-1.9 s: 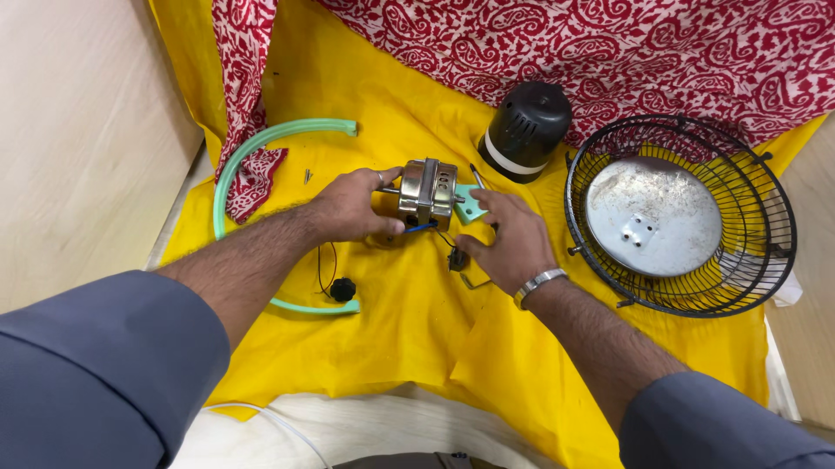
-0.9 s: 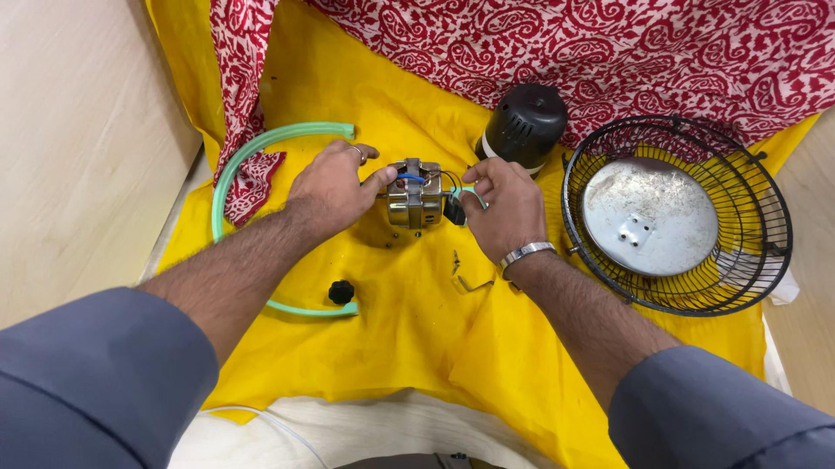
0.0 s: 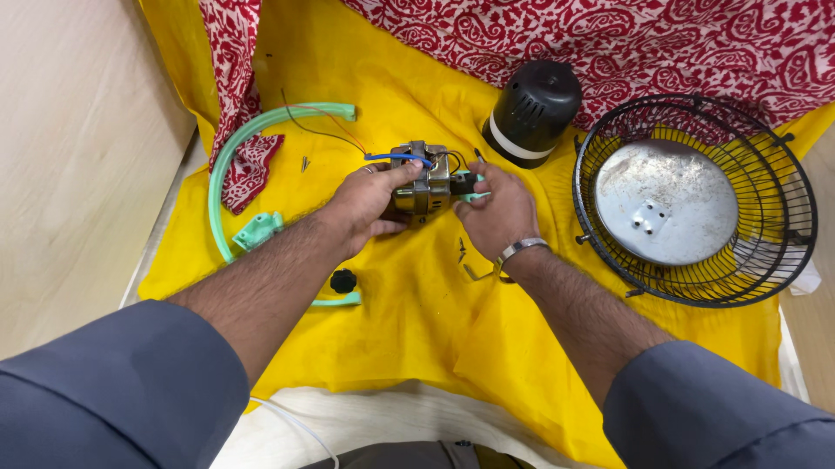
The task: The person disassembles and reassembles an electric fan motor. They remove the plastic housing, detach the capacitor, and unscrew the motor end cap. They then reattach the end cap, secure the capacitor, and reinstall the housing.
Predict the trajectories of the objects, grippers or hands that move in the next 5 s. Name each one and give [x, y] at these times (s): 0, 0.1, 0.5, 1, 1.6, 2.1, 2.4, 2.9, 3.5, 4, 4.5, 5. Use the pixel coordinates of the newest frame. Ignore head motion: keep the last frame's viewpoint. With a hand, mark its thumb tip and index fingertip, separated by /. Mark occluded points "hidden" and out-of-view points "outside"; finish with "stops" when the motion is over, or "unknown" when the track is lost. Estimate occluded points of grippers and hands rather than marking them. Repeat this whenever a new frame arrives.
metal fan motor: [420, 180] [422, 179] [426, 182] [438, 170] [447, 189] [447, 189] [447, 189] [447, 189] [447, 169] [447, 155] [446, 166] [441, 178]
bent metal bracket: [478, 275] [478, 275] [478, 275] [478, 275] [478, 275] [478, 275] [478, 275] [531, 291] [519, 247] [518, 235] stops
left hand: [417, 164]/[416, 173] [418, 164]/[417, 171] [414, 169]/[399, 174] [464, 198]/[391, 164] [371, 231]/[355, 203] [388, 290]/[373, 263] [407, 264]/[407, 241] [479, 280]/[480, 275] [473, 211]/[483, 189] [470, 190]/[443, 152] [470, 193]/[415, 130] [458, 182]/[403, 133]
right hand: [461, 210]/[474, 169] [458, 209]/[477, 174] [484, 200]/[499, 174] [536, 274]/[547, 256] [528, 276]/[533, 255] [539, 294]/[543, 280] [585, 307]/[595, 288] [506, 281]/[507, 254] [505, 241]/[504, 237] [504, 240]/[503, 238] [499, 248]/[501, 232] [504, 243]/[506, 228]

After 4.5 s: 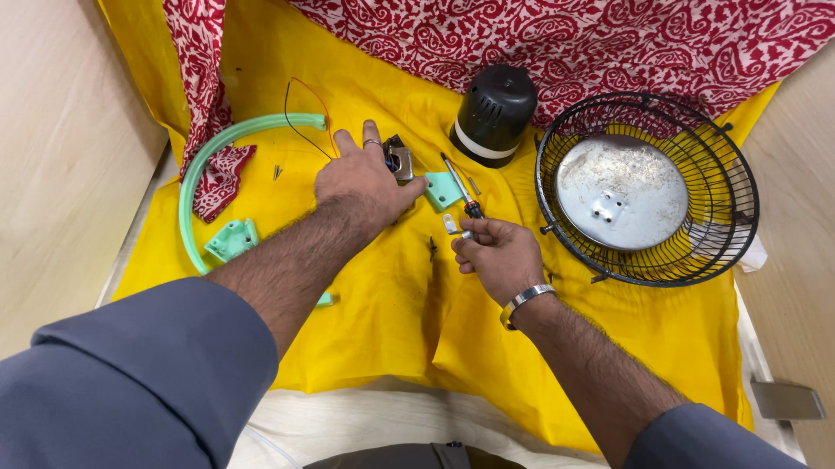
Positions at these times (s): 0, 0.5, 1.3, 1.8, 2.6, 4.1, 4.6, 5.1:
metal fan motor: [394, 162] [393, 174] [378, 186] [372, 206] [369, 216] [296, 223] [279, 221] [364, 229]
bent metal bracket: [453, 227] [453, 222] [453, 184] [398, 182] [377, 193] [279, 215] [263, 213] [358, 220]
left hand: [423, 188]/[363, 127] [411, 178]/[352, 131] [343, 144]/[394, 161] [335, 167]/[384, 182] [357, 172]/[390, 184] [254, 196]/[303, 198] [237, 195]/[287, 195] [340, 194]/[366, 206]
right hand: [457, 242]/[459, 226] [460, 236]/[463, 221] [453, 187]/[457, 164] [397, 199]/[400, 163] [383, 216]/[382, 149] [418, 256]/[416, 245] [395, 234]/[398, 230] [397, 178]/[400, 167]

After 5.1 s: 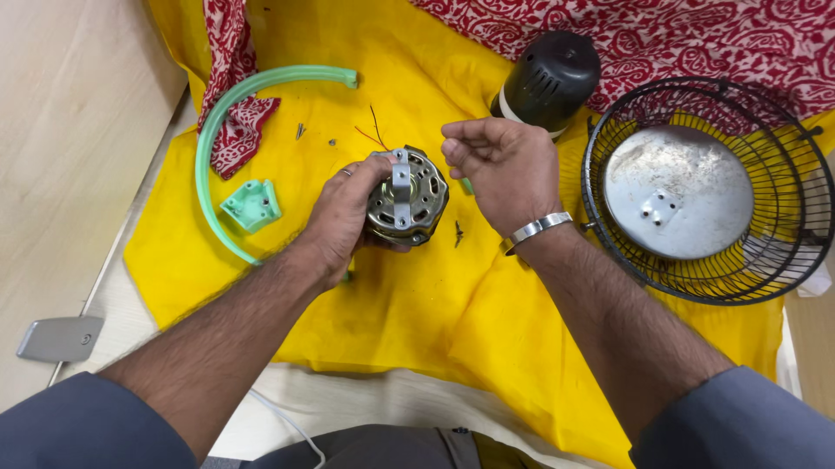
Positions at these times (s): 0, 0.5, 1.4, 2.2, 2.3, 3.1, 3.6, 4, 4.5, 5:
bent metal bracket: [402, 186] [411, 193] [415, 195] [409, 194] [410, 194] [411, 179] [416, 168] [403, 175] [410, 168] [412, 179]
small screw: [428, 189] [430, 166] hidden hidden hidden hidden hidden hidden hidden hidden
left hand: [385, 157]/[408, 174] [396, 160]/[410, 184] [398, 161]/[405, 186] [393, 160]/[416, 185] [392, 159]/[416, 186] [372, 143]/[416, 181] [375, 141]/[417, 182] [378, 148]/[416, 178] [374, 154]/[412, 180] [375, 157]/[405, 174]
right hand: [444, 147]/[448, 136] [436, 165]/[443, 151] [418, 159]/[418, 155] [421, 164]/[412, 149] [417, 159]/[410, 145] [424, 179]/[426, 166] [404, 183]/[396, 164] [407, 190]/[395, 172] [404, 196]/[417, 133] [410, 237]/[426, 155]

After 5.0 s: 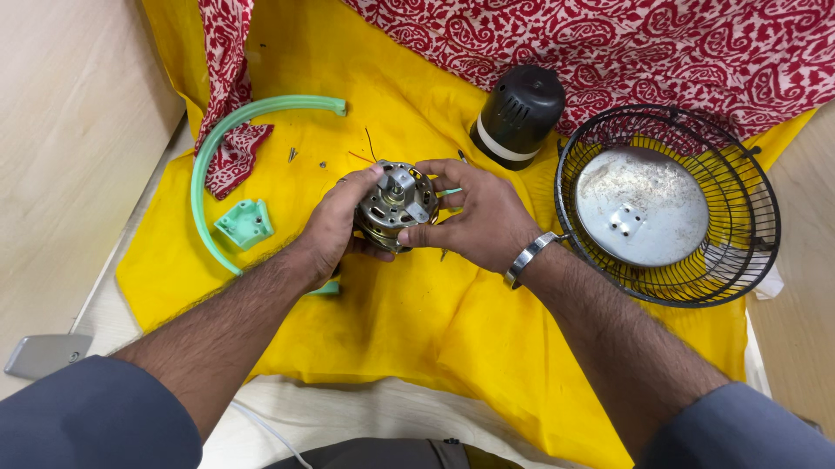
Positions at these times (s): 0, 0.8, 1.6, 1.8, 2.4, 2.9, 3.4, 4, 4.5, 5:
metal fan motor: [395, 206] [387, 205] [394, 206] [397, 208] [395, 211] [395, 212] [394, 218] [407, 214] [413, 208] [401, 207]
bent metal bracket: [404, 191] [390, 185] [398, 194] [397, 185] [405, 188] [413, 178] [423, 171] [435, 164] hidden hidden
left hand: [372, 171]/[397, 188] [362, 177]/[375, 181] [374, 175]/[381, 184] [376, 178]/[379, 184] [379, 170]/[383, 188] [367, 168]/[382, 187] [376, 167]/[388, 187] [389, 163]/[403, 187] [396, 183]/[403, 183] [378, 183]/[383, 179]
right hand: [406, 244]/[418, 169] [412, 212]/[414, 180] [413, 225]/[413, 189] [399, 223]/[417, 186] [413, 211]/[418, 198] [396, 189]/[419, 169] [394, 180]/[406, 170] [413, 173]/[423, 168] [435, 181]/[440, 181] [425, 181]/[430, 180]

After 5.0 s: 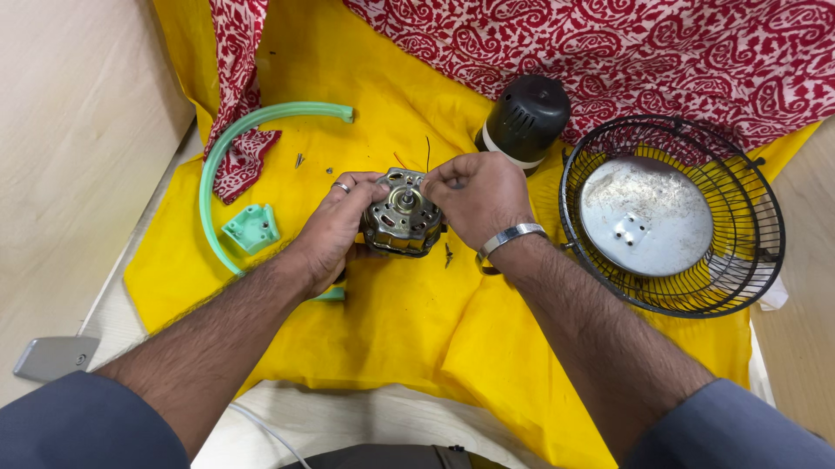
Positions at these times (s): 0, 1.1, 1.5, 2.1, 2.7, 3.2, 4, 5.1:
right hand: [427, 187]/[432, 186] [412, 171]/[417, 168] [403, 181]/[414, 175] [405, 187]/[413, 177] [449, 169]/[453, 170] [445, 185]/[444, 193] [437, 201]/[443, 198] [431, 185]/[438, 176]

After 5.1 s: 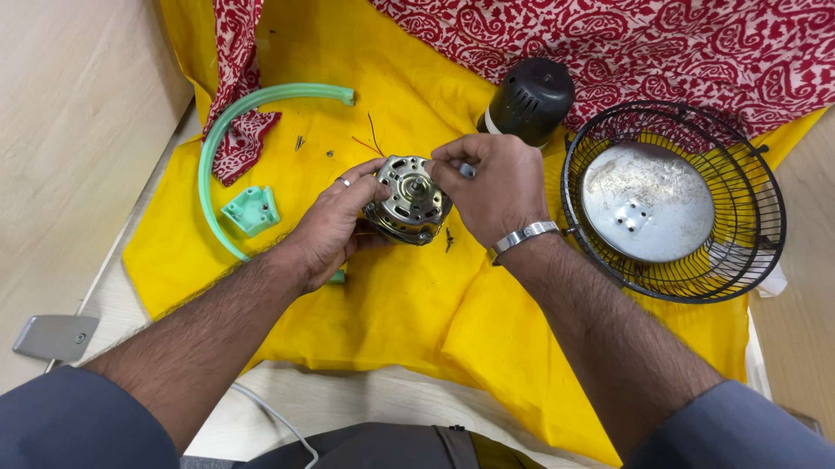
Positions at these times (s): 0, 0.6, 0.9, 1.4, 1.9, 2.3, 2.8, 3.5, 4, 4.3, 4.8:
metal fan motor: [410, 199] [399, 210] [384, 211] [391, 211] [404, 199] [401, 202] [405, 203] [404, 203] [401, 199] [406, 202] [407, 206]
screwdriver with red and black handle: [506, 259] [506, 259] [506, 259] [506, 259] [506, 259] [489, 208] [528, 46] [446, 47] [428, 35] [429, 36] [410, 28]
bent metal bracket: [466, 169] [420, 166] [418, 172] [414, 183] [409, 187] [410, 190] [415, 192] [412, 193] [408, 185] [417, 191] [419, 194]
left hand: [384, 186]/[393, 167] [383, 187]/[391, 167] [375, 177]/[395, 170] [375, 173]/[393, 172] [370, 172]/[387, 169] [371, 173]/[389, 172] [377, 171]/[393, 174] [377, 171]/[394, 174] [372, 171]/[394, 170] [379, 175]/[394, 171] [380, 176]/[396, 173]
right hand: [434, 170]/[441, 160] [396, 169]/[406, 161] [390, 170]/[401, 175] [391, 184]/[400, 170] [473, 210]/[493, 192] [488, 238]/[504, 211] [532, 31]/[621, 6] [444, 31]/outside [438, 35]/outside [435, 18]/outside [428, 39]/outside

